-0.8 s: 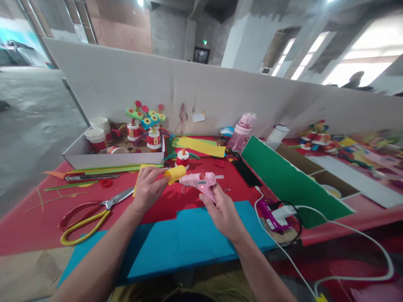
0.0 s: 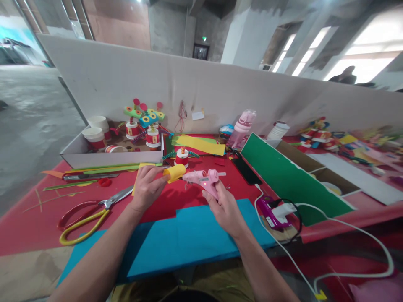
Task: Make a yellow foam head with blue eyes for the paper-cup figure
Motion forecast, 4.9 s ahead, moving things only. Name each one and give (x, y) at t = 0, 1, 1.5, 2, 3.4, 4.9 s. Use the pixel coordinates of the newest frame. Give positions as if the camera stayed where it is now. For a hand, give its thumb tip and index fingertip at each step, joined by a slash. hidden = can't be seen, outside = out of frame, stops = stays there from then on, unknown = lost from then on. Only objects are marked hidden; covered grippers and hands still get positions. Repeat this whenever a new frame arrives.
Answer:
yellow foam tube: (175, 173) (175, 173) (175, 173) (174, 173) (175, 173) (168, 165)
pink hot glue gun: (205, 180) (209, 179) (211, 178) (204, 182) (202, 181) (239, 175)
left hand: (166, 179)/(170, 179) (166, 179)/(170, 178) (166, 179)/(170, 178) (166, 178)/(169, 179) (166, 179)/(170, 178) (163, 174)/(163, 171)
right hand: (206, 191)/(207, 175) (209, 190)/(211, 174) (212, 189)/(214, 173) (204, 195)/(206, 176) (203, 193)/(205, 174) (236, 176)/(235, 184)

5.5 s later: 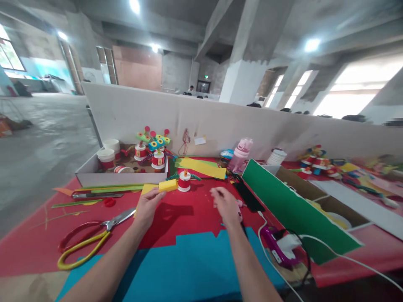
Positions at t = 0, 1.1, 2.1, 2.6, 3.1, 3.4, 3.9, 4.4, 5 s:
yellow foam tube: (168, 185) (177, 196) (177, 195) (178, 195) (177, 196) (176, 196) (174, 197) (176, 197) (177, 196)
left hand: (166, 192)/(165, 193) (174, 198)/(174, 198) (173, 198)/(172, 199) (175, 200)/(174, 200) (174, 198)/(173, 199) (174, 197)/(174, 198) (173, 196)/(172, 197) (173, 197)/(172, 199) (174, 200)/(172, 203)
right hand: (211, 190)/(210, 193) (178, 197)/(176, 198) (181, 195)/(178, 196) (182, 195)/(179, 196) (181, 195)/(178, 197) (179, 197)/(176, 197) (180, 196)/(177, 197) (177, 199)/(176, 196) (178, 199)/(180, 193)

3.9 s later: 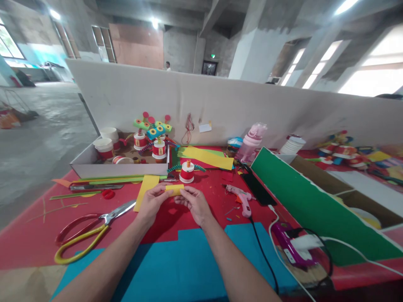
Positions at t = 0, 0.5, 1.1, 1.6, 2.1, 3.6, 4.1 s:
yellow foam tube: (174, 190) (176, 191) (178, 189) (171, 184) (177, 188) (178, 190) (184, 189)
right hand: (180, 190)/(178, 190) (177, 193)/(177, 189) (178, 193)/(181, 186) (198, 180)/(193, 186) (178, 191)/(178, 187) (180, 190)/(180, 192) (190, 183)/(188, 186)

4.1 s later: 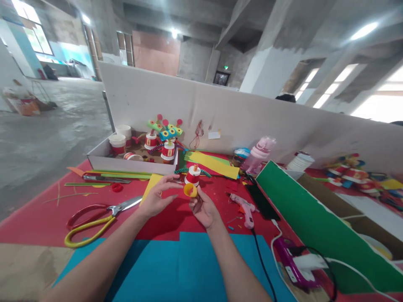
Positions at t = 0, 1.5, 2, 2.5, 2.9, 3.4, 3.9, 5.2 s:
yellow foam tube: (191, 191) (193, 184) (203, 180) (211, 177) (212, 177) (209, 180) stops
scissors with red and yellow handles: (110, 213) hidden hidden (174, 184) (178, 192) stops
right hand: (197, 186)/(195, 189) (194, 190)/(192, 187) (208, 184)/(205, 180) (216, 181)/(212, 179) (217, 179)/(213, 177) (213, 181)/(209, 180) stops

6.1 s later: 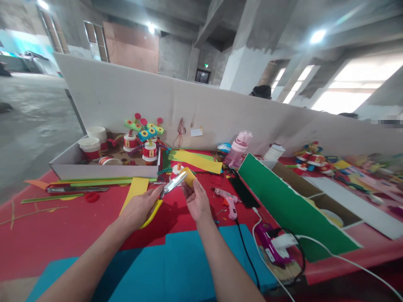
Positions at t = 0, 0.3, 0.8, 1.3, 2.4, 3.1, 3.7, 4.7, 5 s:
yellow foam tube: (190, 178) (190, 178) (190, 177) (190, 178) (163, 193) (167, 200) (167, 194) (191, 181) (190, 181)
scissors with red and yellow handles: (161, 196) (160, 196) (161, 196) (161, 197) (140, 183) (146, 189) (144, 184) (161, 198) (161, 198)
left hand: (156, 201)/(163, 187) (157, 201)/(162, 188) (158, 201)/(163, 187) (158, 200)/(163, 187) (154, 190)/(152, 176) (159, 195)/(155, 178) (159, 194)/(155, 178) (156, 203)/(165, 188) (156, 202)/(164, 189)
right hand: (194, 179)/(191, 177) (194, 179)/(191, 177) (197, 179)/(192, 177) (194, 179)/(190, 178) (166, 199)/(162, 196) (167, 197)/(165, 189) (164, 200)/(166, 186) (194, 179)/(192, 178) (193, 180)/(191, 178)

